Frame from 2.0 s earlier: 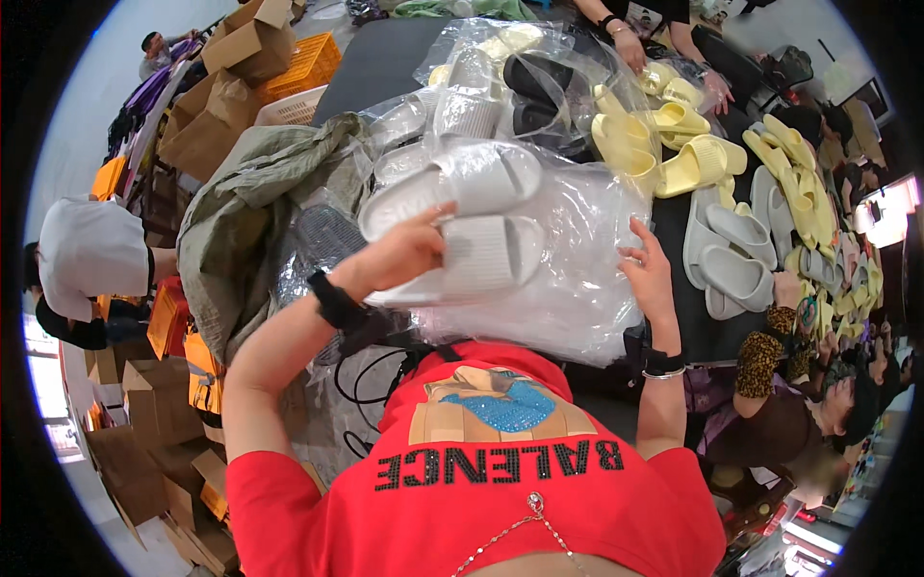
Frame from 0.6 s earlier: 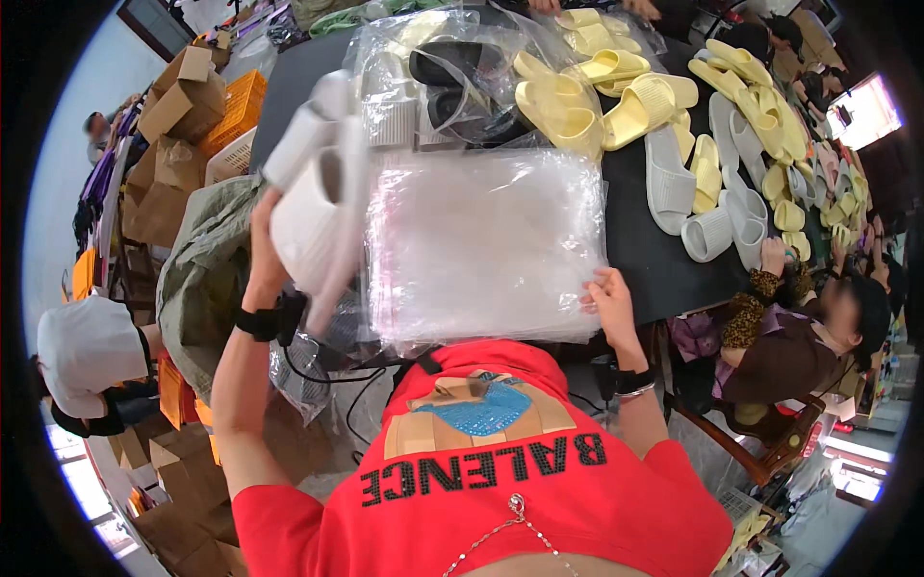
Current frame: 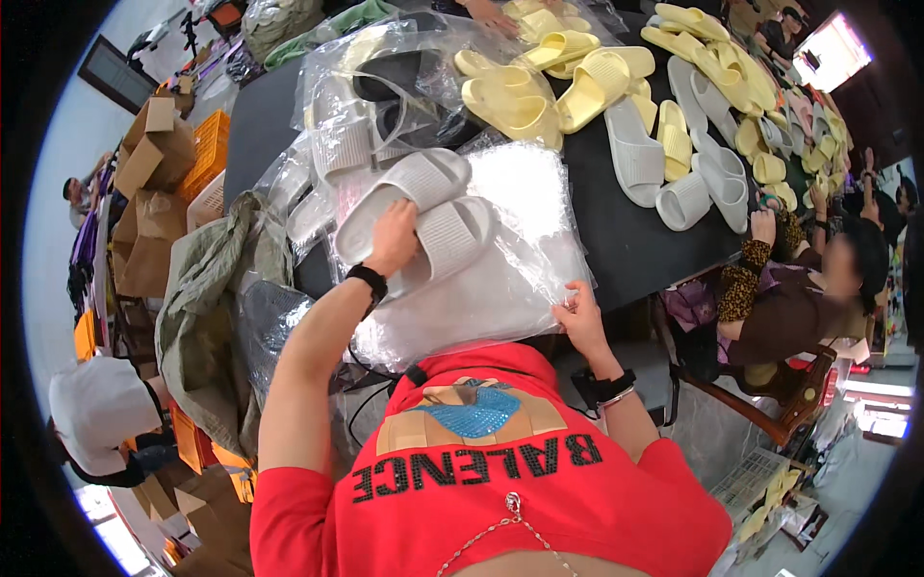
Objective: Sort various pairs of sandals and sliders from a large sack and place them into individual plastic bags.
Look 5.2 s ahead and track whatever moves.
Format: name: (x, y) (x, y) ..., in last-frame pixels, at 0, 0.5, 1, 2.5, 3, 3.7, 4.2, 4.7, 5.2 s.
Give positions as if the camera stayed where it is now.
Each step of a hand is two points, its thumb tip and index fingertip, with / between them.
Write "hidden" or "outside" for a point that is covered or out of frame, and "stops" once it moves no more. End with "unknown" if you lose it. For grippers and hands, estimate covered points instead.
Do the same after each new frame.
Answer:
pair of white slides: (419, 216) (479, 245) (455, 232) hidden hidden hidden hidden hidden hidden
pair of black slides: (274, 325) (274, 325) (274, 325) (274, 325) (287, 354) (300, 343) (296, 346) (261, 310) (413, 290)
clear plastic bag: (274, 329) (274, 329) (274, 329) (274, 329) (290, 360) (298, 351) (294, 355) (263, 305) (372, 265)
left hand: (415, 228)/(417, 218) (471, 251)/(480, 242) (440, 237)/(446, 225) (271, 267)/(270, 255) (265, 345)/(240, 363) (266, 300)/(252, 302) (261, 303)/(256, 314) (207, 275)/(186, 246) (332, 308)/(318, 250)
right hand: (556, 308)/(565, 288) (555, 311)/(556, 307) (545, 287)/(549, 271) (568, 243)/(569, 222) (536, 266)/(531, 246) (521, 290)/(516, 271) (490, 320)/(488, 287) (490, 321)/(483, 292) (538, 265)/(543, 213)

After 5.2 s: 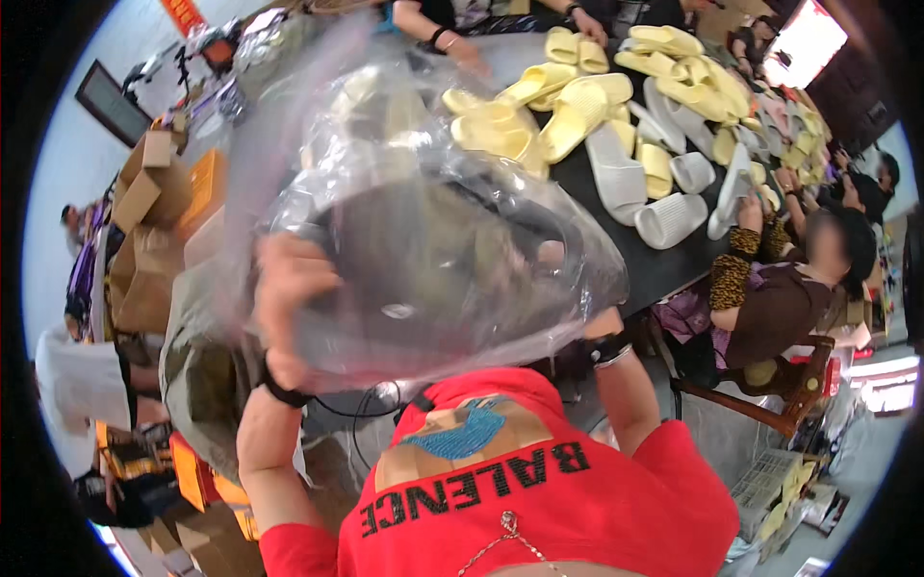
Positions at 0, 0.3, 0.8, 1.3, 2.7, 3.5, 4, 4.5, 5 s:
pair of black slides: (448, 267) (474, 273) (471, 287) (460, 290) (260, 254) (440, 246) (390, 281) (365, 272) (513, 278)
clear plastic bag: (419, 245) (456, 290) (451, 293) (447, 291) (435, 279) (522, 283) (468, 268) stops
left hand: (349, 325)/(336, 271) (358, 344)/(376, 330) (403, 314)/(414, 292) (451, 304)/(454, 257) (229, 274)/(227, 240) (419, 248)/(419, 225) (373, 296)/(371, 271) (323, 293)/(330, 258) (489, 283)/(505, 267)
right hand: (535, 284)/(536, 236) (566, 259)/(562, 255) (553, 266)/(556, 253) (535, 238)/(532, 245) (550, 311)/(547, 285) (533, 327)/(527, 317) (499, 347)/(504, 306) (491, 325)/(497, 263) (589, 307)/(597, 255)

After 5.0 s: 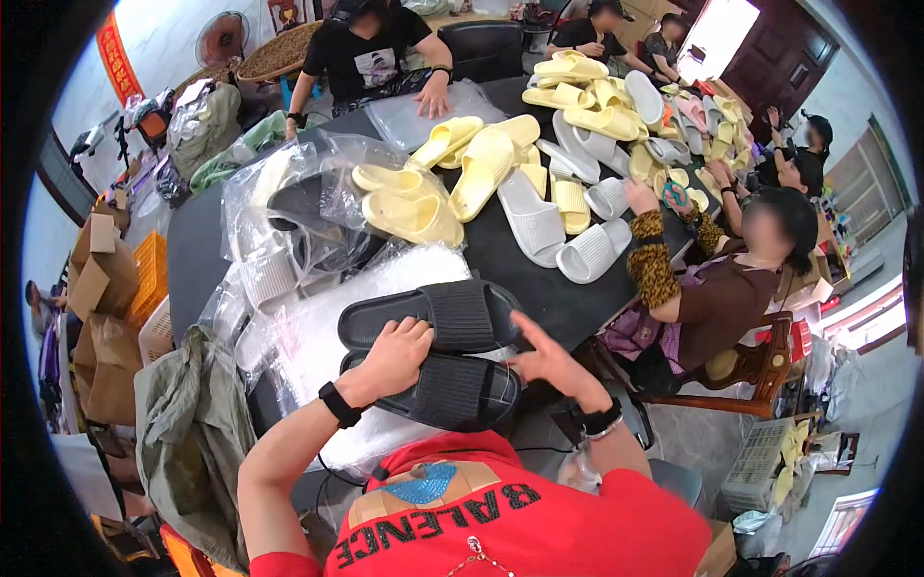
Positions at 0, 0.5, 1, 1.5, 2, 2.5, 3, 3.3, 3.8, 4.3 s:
pair of black slides: (433, 353) (525, 204) (538, 198) (538, 198) (538, 198) (538, 198) hidden hidden hidden hidden
large green woven sack: (195, 433) (195, 433) (195, 433) (195, 433) (195, 433) (204, 442) (226, 422) (255, 421) (275, 417) (255, 417)
clear plastic bag: (383, 339) (383, 339) (375, 361) stops
left hand: (415, 359)/(427, 341) (379, 318)/(377, 297) (281, 394)/(263, 381) (340, 409)/(307, 389) (247, 429)/(241, 420) (189, 421)/(177, 415) (193, 419)/(192, 417) (216, 450)/(214, 452) (221, 417)/(219, 417) (212, 416)/(212, 415)
right hand: (513, 365)/(516, 312) (552, 260)/(577, 227) (475, 328)/(476, 311) (477, 322)/(472, 296) (436, 415)/(411, 373) (381, 427)/(365, 395) (375, 421)/(378, 385) (423, 427)/(411, 396) (386, 439)/(396, 406) (375, 439)/(380, 409)

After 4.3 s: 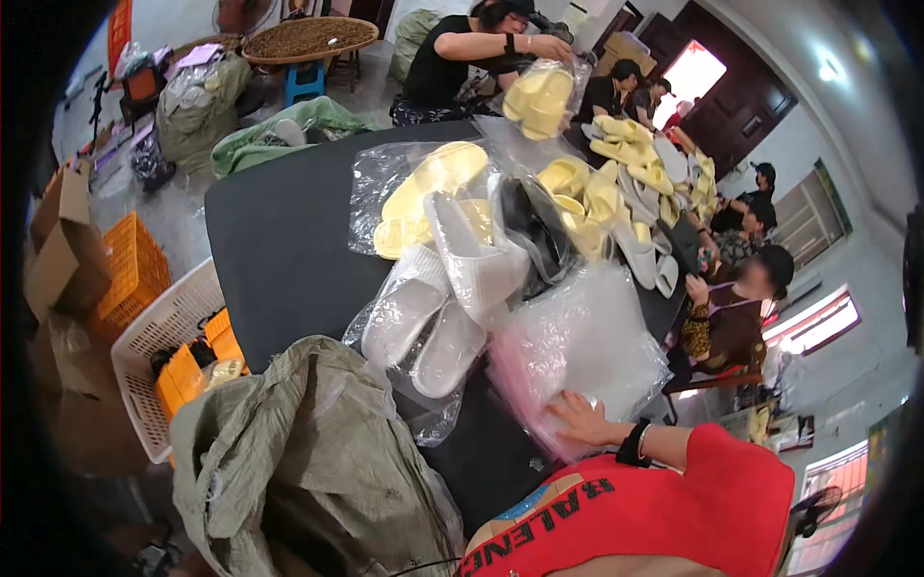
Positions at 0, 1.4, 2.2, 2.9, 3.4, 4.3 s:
pair of yellow slides: hidden hidden (446, 266) (598, 243) (759, 301) (578, 368)
pair of black slides: hidden (715, 319) (663, 295) stops
large green woven sack: (310, 462) (415, 506) stops
clear plastic bag: hidden hidden (476, 262) (593, 206) (767, 284) (583, 368)
clear plastic bag: hidden (712, 326) (663, 295) stops
left hand: (254, 470)/(249, 467) (673, 479)/(522, 456) (506, 299)/(487, 292) (662, 120)/(616, 125) (764, 262)/(747, 259) (531, 414)/(509, 390)
right hand: (557, 437)/(550, 409) (597, 405)/(574, 390) (608, 393)/(590, 376) (613, 387)/(595, 371) (643, 312)/(620, 325) (613, 342)/(602, 335)

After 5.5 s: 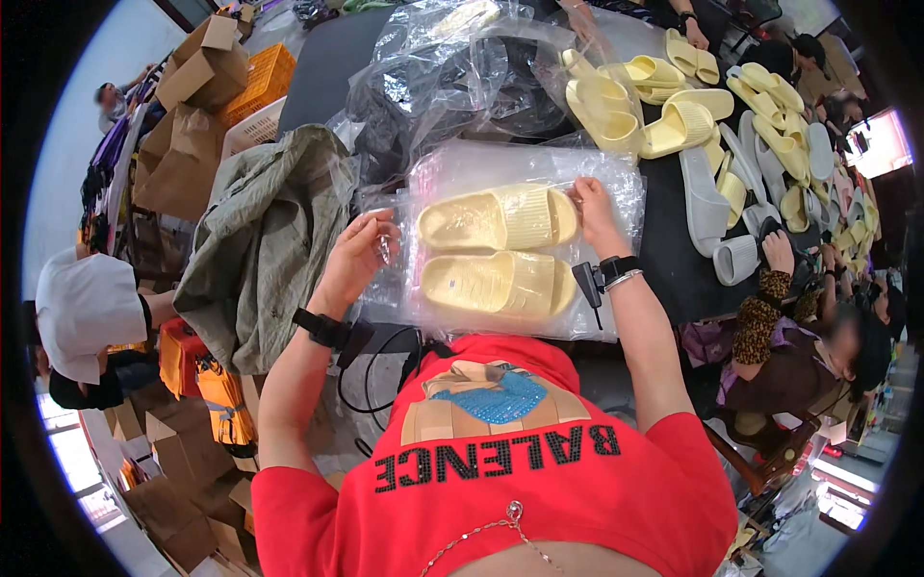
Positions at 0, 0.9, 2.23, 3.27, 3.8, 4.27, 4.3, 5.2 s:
pair of yellow slides: (498, 251) (502, 248) (587, 268) (450, 247) (569, 250) (715, 149) (714, 162) (714, 162)
pair of black slides: (404, 108) (404, 108) (404, 108) (404, 108) (404, 108) (404, 108) (404, 108) (418, 92)
clear plastic bag: (484, 252) (478, 257) (508, 236) stops
clear plastic bag: (404, 108) (404, 108) (404, 108) (404, 108) (404, 108) (404, 108) (404, 108) (418, 92)
left hand: (369, 219)/(390, 209) (501, 259)/(508, 242) (588, 264)/(591, 246) (432, 253)/(436, 243) (524, 258)/(538, 236) (474, 257)/(482, 242) (469, 256)/(476, 240) (437, 97)/(427, 82)
right hand: (579, 177)/(572, 180) (577, 284)/(583, 263) (614, 299)/(626, 279) (545, 296)/(569, 255) (621, 282)/(622, 248) (676, 196)/(712, 183) (658, 197)/(692, 177) unknown

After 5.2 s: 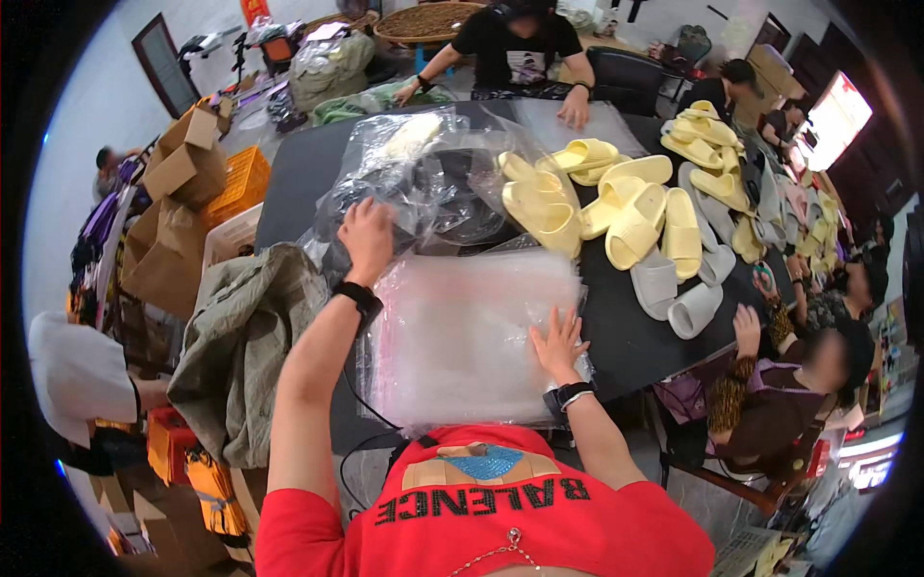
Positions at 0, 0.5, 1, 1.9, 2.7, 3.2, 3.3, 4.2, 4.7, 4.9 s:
pair of black slides: (372, 216) (431, 190) (469, 319) (408, 306) (460, 347) (434, 349) (410, 354) (527, 360) (378, 332) (431, 344)
clear plastic bag: (372, 216) (424, 161) (469, 312) (392, 325) (434, 357) (460, 364) (464, 364) (420, 336) stops
left hand: (389, 219)/(380, 205) (329, 58)/(382, 79) (416, 240)/(429, 239) (315, 344)/(321, 336) (455, 350)/(460, 324) (418, 353)/(423, 345) (395, 358)/(401, 349) (510, 340)/(515, 329) (371, 336)/(374, 327) (415, 362)/(427, 354)

